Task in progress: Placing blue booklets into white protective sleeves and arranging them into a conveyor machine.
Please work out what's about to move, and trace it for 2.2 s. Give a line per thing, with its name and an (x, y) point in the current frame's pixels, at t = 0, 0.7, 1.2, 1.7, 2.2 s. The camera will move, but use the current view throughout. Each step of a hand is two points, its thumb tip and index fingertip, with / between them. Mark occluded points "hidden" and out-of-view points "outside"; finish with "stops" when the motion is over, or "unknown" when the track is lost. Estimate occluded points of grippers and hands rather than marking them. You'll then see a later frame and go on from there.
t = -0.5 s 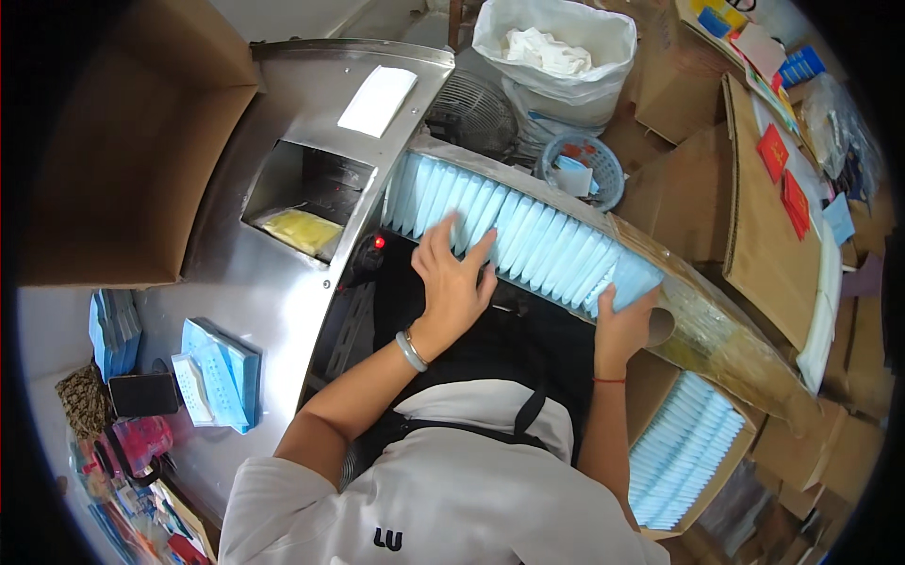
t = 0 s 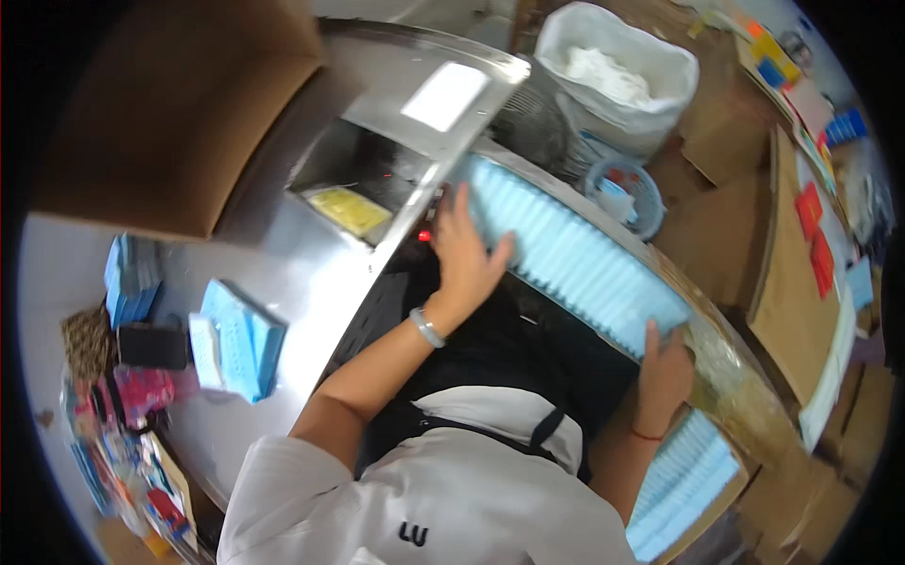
row of light blue booklets: (573, 261) (644, 321) (719, 493) (692, 532) (702, 529)
left hand: (516, 237)/(473, 189) (613, 313)/(596, 240) (690, 474)/(740, 420) (700, 505)/(736, 492) (702, 496)/(731, 483)
right hand: (645, 326)/(678, 331) (675, 355)/(725, 362) (690, 524)/(706, 550) (657, 548)/outside (657, 538)/(645, 564)

